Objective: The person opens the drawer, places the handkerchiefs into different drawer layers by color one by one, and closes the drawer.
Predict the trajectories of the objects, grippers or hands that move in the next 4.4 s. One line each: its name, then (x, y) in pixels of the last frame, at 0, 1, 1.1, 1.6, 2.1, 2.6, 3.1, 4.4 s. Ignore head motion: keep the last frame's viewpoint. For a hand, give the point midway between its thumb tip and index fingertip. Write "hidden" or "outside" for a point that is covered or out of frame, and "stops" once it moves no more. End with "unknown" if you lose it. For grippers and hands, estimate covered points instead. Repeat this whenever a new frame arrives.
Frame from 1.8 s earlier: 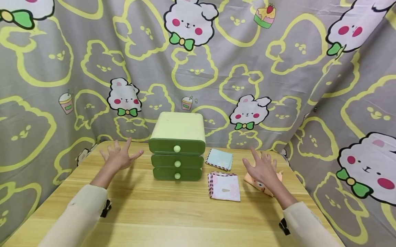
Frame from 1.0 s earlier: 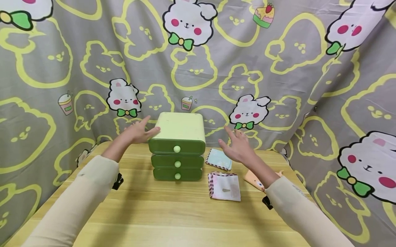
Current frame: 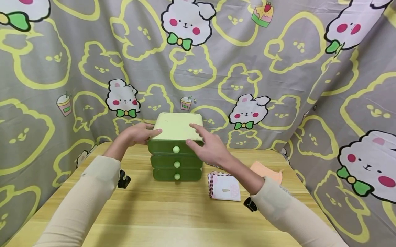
green drawer with round knob: (176, 147) (176, 147) (176, 146) (176, 147) (175, 149) (175, 155) (174, 162) (174, 164)
right hand: (188, 132) (174, 155) (174, 154) (173, 150) (173, 152) (172, 163) (170, 174) (176, 187)

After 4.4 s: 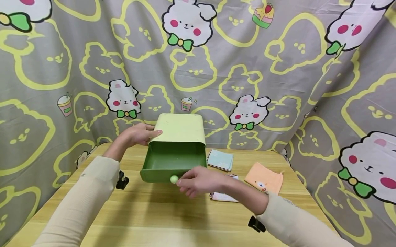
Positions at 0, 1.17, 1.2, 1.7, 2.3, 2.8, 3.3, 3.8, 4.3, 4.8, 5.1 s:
orange bear handkerchief: (264, 178) (264, 178) (264, 178) (264, 178) (264, 178) (264, 178) (264, 178) (257, 177) stops
right hand: (177, 188) (225, 148) (225, 148) (234, 164) (256, 164) (277, 169) (280, 177) (275, 181) (273, 183) stops

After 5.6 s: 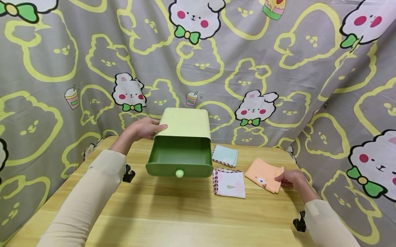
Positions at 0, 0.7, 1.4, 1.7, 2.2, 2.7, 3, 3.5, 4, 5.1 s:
orange bear handkerchief: (265, 175) (266, 176) (264, 166) (262, 158) (251, 142) (229, 126) (213, 124) (186, 136) (179, 148) (180, 154)
right hand: (280, 180) (282, 180) (276, 166) (272, 155) (260, 136) (239, 117) (223, 115) (194, 123) (189, 138) (193, 154)

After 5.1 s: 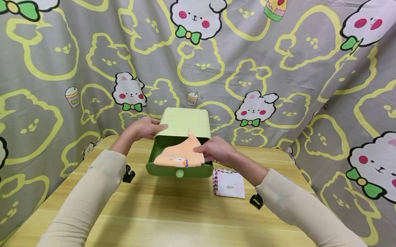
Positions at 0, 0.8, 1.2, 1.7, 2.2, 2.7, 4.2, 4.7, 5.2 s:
green drawer with round knob: (179, 169) (179, 169) (179, 169) (179, 169) (179, 169) (179, 169) (181, 156) (182, 146) (182, 142)
right hand: (193, 154) (194, 149) (194, 148) (195, 147) (200, 145) (190, 146) (179, 163) (180, 151) (181, 146)

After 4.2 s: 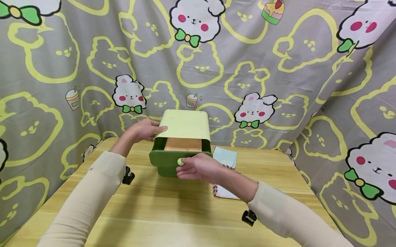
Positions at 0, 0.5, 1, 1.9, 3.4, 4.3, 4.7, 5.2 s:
green drawer with round knob: (181, 156) (182, 147) stops
green drawer with round knob: hidden (174, 159) (174, 159) (181, 159) (181, 166) (180, 174) stops
right hand: (179, 164) (180, 152) (180, 147) (180, 165) (179, 174) (177, 189) (177, 193) (178, 197)

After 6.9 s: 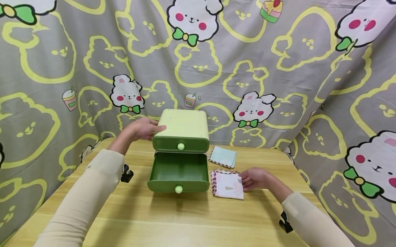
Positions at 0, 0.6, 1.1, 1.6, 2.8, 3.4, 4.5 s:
pink-white handkerchief with checkered trim: (228, 185) (220, 183) (218, 182) (217, 180) (223, 161) (216, 159) (174, 167)
right hand: (240, 179) (230, 180) (225, 179) (224, 175) (230, 151) (222, 147) (186, 158)

